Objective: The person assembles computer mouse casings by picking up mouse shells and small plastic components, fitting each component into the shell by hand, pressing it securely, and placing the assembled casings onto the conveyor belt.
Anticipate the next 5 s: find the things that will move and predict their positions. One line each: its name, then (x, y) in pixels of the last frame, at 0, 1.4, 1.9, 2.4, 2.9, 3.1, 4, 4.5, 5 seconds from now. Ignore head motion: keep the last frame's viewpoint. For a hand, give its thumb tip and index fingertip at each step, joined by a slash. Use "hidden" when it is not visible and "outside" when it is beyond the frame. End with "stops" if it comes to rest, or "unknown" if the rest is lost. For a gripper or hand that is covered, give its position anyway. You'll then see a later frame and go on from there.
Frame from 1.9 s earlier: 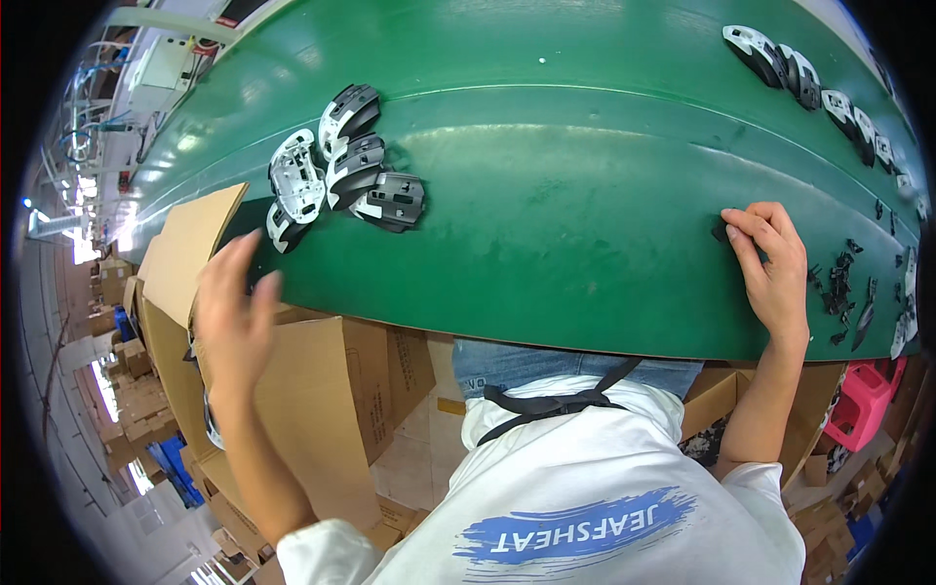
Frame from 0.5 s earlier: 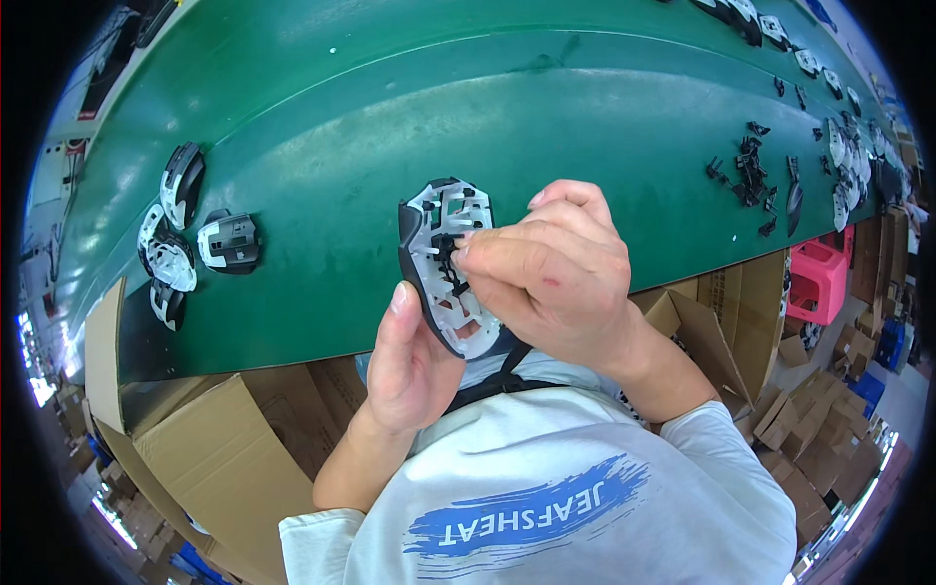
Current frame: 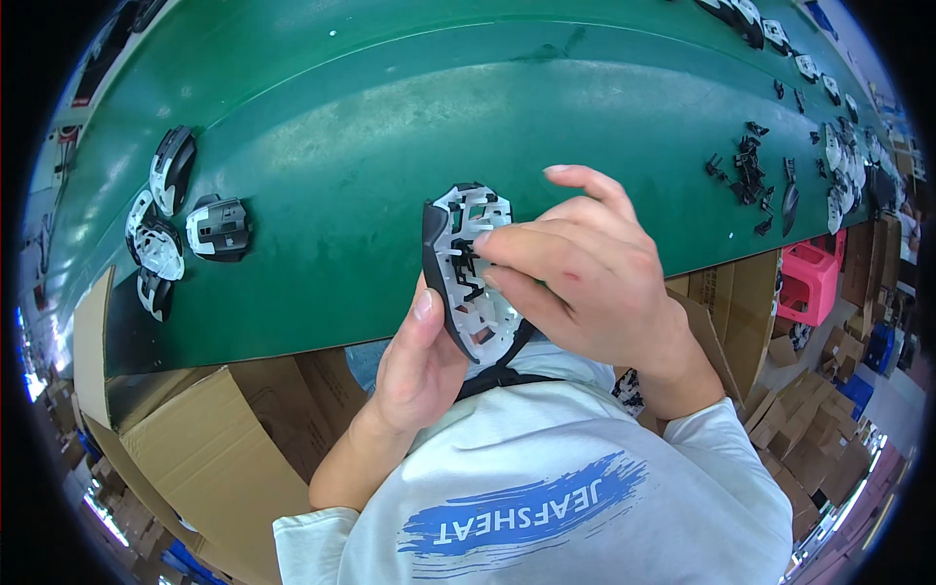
black and white mouse shell: (472, 273) (458, 250) (372, 241) (102, 512) (183, 485) (196, 505) hidden hidden hidden
black and white mouse shell: (219, 230) (219, 230) (219, 230) (219, 230) (219, 230) (219, 230) (224, 227) (401, 261) (458, 280)
small black plastic insert: (468, 269) (460, 247) (360, 242) (99, 510) hidden hidden hidden hidden hidden
small black plastic insert: hidden hidden hidden (635, 148) (612, 122) (626, 107) (570, 150) (426, 294) (453, 278)
left hand: (416, 289)/(476, 238) (415, 270)/(466, 231) (281, 267)/(351, 205) unknown
right hand: (499, 275)/(488, 264) (498, 304)/(474, 283) (731, 166)/(739, 134) (643, 149)/(644, 140) (622, 126)/(618, 117) (643, 115)/(639, 103) (575, 150)/(579, 133) (446, 284)/(453, 267) (487, 275)/(482, 276)

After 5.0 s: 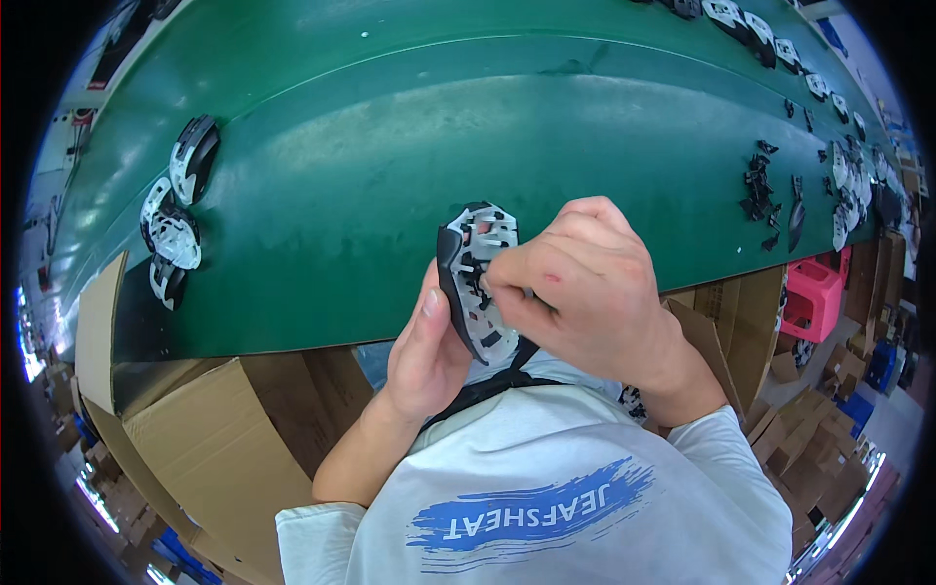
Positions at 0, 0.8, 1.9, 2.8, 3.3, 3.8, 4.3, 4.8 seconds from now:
black and white mouse shell: (480, 282) (494, 273) (502, 273) (440, 246) (448, 271) (136, 398) hidden hidden
small black plastic insert: (477, 279) (495, 270) (494, 271) (439, 241) (455, 265) hidden hidden hidden
small black plastic insert: hidden hidden hidden hidden hidden hidden (703, 177) (652, 161)
left hand: (417, 288)/(480, 238) (423, 266)/(493, 226) (433, 278)/(499, 227) (365, 256)/(446, 220) (340, 260)/(456, 206) (159, 361)/(134, 326) (156, 436)/(146, 430) (99, 426)/(82, 416)
right hand: (509, 278)/(506, 279) (512, 271)/(531, 276) (527, 339)/(509, 308) (489, 322)/(461, 284) (602, 255)/(604, 233) (744, 223)/(759, 205) (711, 191)/(718, 176) (664, 183)/(673, 176)

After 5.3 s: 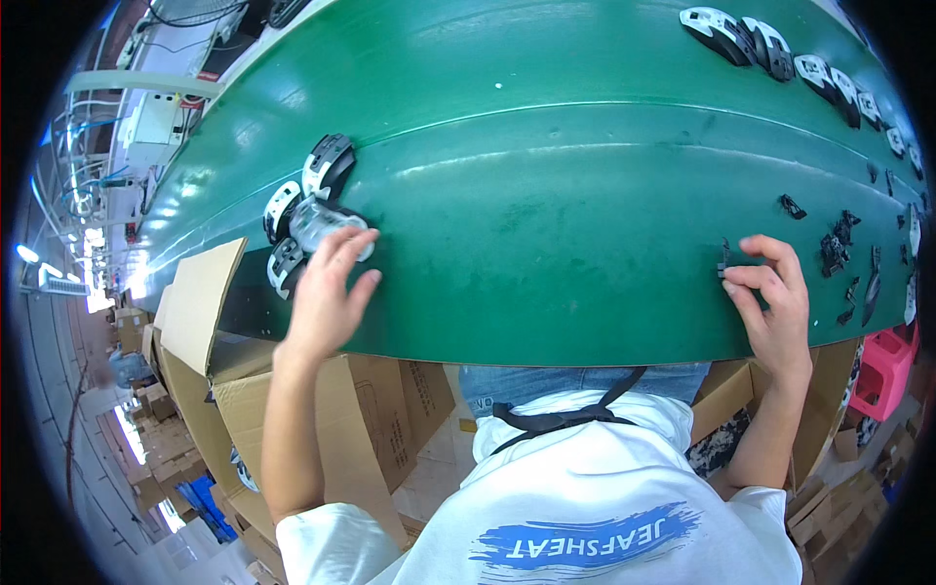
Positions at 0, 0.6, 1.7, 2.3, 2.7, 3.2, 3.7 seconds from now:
black and white mouse shell: (328, 230) (473, 193) (564, 309) (599, 324) (574, 312) (600, 334) (603, 339)
small black plastic insert: (724, 259) (659, 272) (609, 333) (606, 297) (597, 317) (602, 331) (596, 335)
left hand: (371, 278)/(369, 234) (478, 240)/(403, 163) (556, 366)/(491, 223) (524, 310)/(592, 267) (504, 307)/(558, 250) (536, 326)/(585, 273) (537, 323)/(595, 282)
right hand: (733, 282)/(736, 271) (661, 274)/(660, 263) (622, 344)/(629, 320) (621, 301)/(631, 273) (609, 331)/(613, 321) (628, 329)/(622, 324) (621, 338)/(613, 335)

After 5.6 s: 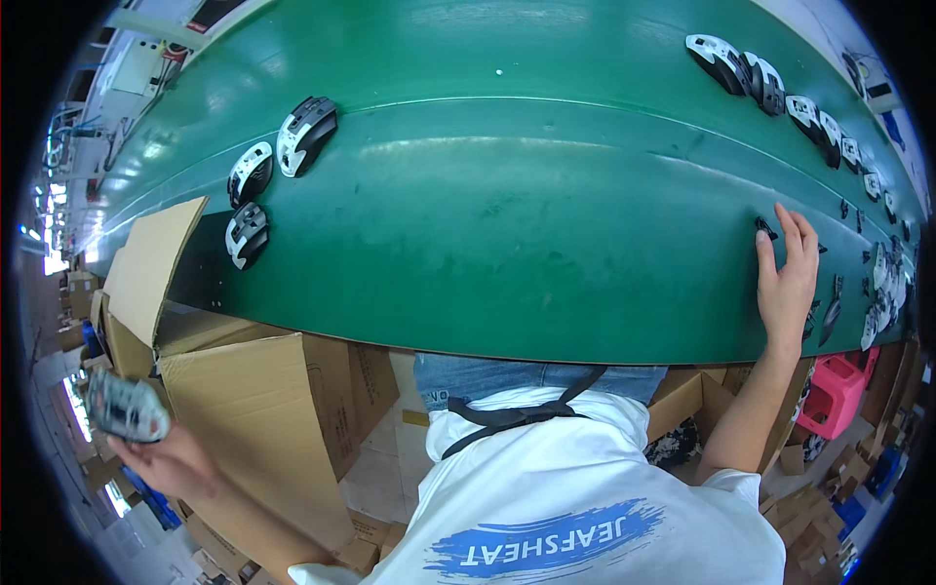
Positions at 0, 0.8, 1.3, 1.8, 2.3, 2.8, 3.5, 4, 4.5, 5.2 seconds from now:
black and white mouse shell: (306, 135) (306, 135) (382, 168) (532, 298) (567, 310) (580, 313) (580, 325) (528, 280) (576, 281) (571, 281)
small black plastic insert: (765, 227) (749, 218) (669, 301) (565, 299) (593, 309) (604, 315) (603, 318) (604, 299) (604, 278) (594, 282)
left hand: (111, 445)/(101, 406) (223, 226)/(204, 185) (332, 157)/(380, 129) (481, 304)/(530, 248) (513, 307)/(561, 267) (538, 314)/(578, 274) (543, 317)/(575, 281) (499, 273)/(544, 240) (512, 275)/(591, 237) (528, 296)/(558, 239)
right hand: (774, 231)/(783, 206) (750, 225)/(757, 221) (658, 305)/(663, 295) (564, 300)/(578, 293) (586, 308)/(600, 310) (597, 313)/(612, 318) (602, 338)/(604, 333) (556, 328)/(569, 307) (606, 359)/(616, 328) (588, 348)/(574, 330)

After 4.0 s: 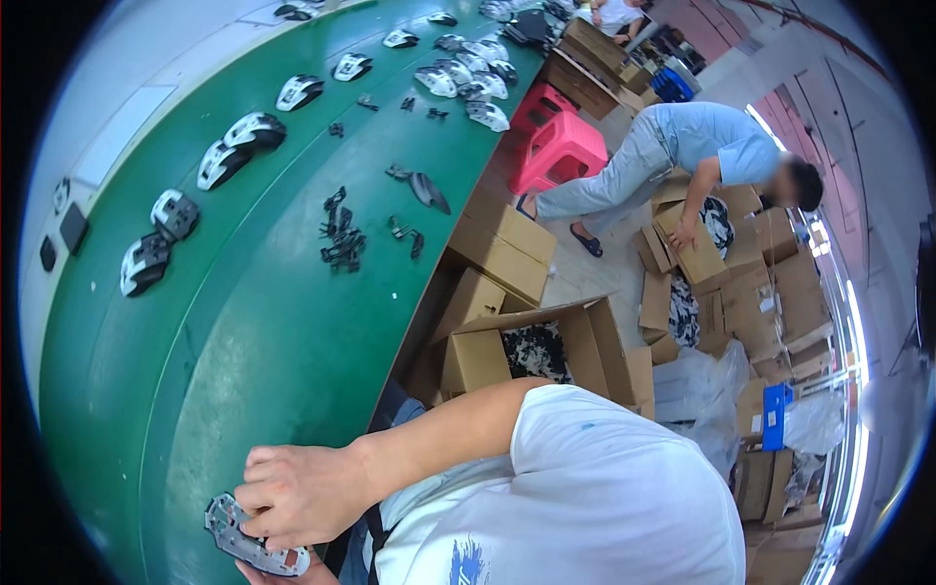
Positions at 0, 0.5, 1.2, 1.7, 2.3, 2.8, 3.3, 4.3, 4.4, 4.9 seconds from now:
black and white mouse shell: (254, 535) (241, 527) (251, 518) (229, 538) hidden hidden hidden hidden hidden hidden
small black plastic insert: (257, 524) (235, 523) (248, 517) (221, 538) hidden hidden hidden hidden hidden hidden
small black plastic insert: hidden hidden hidden hidden hidden hidden (296, 261) (262, 366) (260, 390) (268, 526)
left hand: (236, 562)/(229, 511) (230, 566)/(216, 502) (250, 557)/(229, 503) (227, 580)/(207, 533) unknown
right hand: (279, 547)/(268, 529) (300, 534)/(265, 532) (304, 528)/(284, 534) (281, 533)/(245, 530) (310, 265)/(298, 229) (330, 240)/(324, 227) (331, 247)/(325, 236) (275, 346)/(266, 339) (272, 368)/(262, 360) (278, 521)/(261, 518)

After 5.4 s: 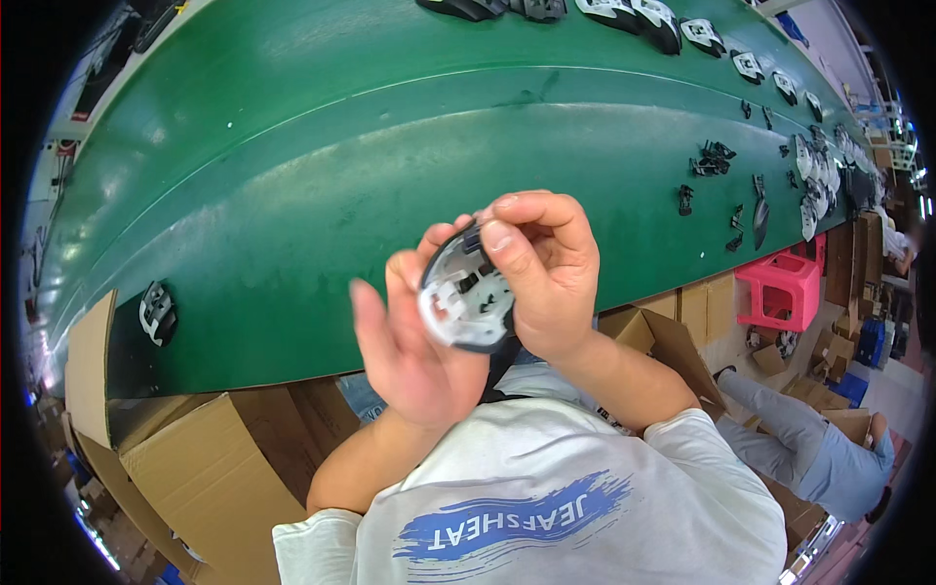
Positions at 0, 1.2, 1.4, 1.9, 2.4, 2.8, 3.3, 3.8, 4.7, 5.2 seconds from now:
black and white mouse shell: (471, 287) (461, 307) (461, 309) (457, 300) (448, 295) (417, 284) (348, 305) hidden hidden hidden
black and white mouse shell: (158, 313) (158, 313) (158, 313) (158, 313) (158, 313) (158, 313) (158, 313) (158, 313) (156, 314) (354, 307)
small black plastic insert: (481, 227) (455, 303) (452, 303) (455, 297) (448, 293) (415, 280) (348, 297) hidden hidden hidden
small black plastic insert: (684, 199) (684, 199) (684, 199) (684, 199) (684, 199) (684, 199) (672, 205) (613, 191) (584, 227) (445, 347)
left hand: (364, 305)/(416, 247) (401, 320)/(444, 250) (403, 314)/(447, 253) (406, 322)/(438, 237) (406, 318)/(426, 229) (326, 276)/(395, 203) (255, 324)/(308, 232) unknown
right hand: (496, 232)/(506, 204) (487, 313)/(479, 307) (486, 311)/(472, 302) (504, 359)/(473, 334) (492, 354)/(460, 335) (594, 239)/(588, 216) (677, 214)/(680, 192) (618, 202)/(616, 173) (597, 229)/(596, 214) (457, 346)/(449, 316)

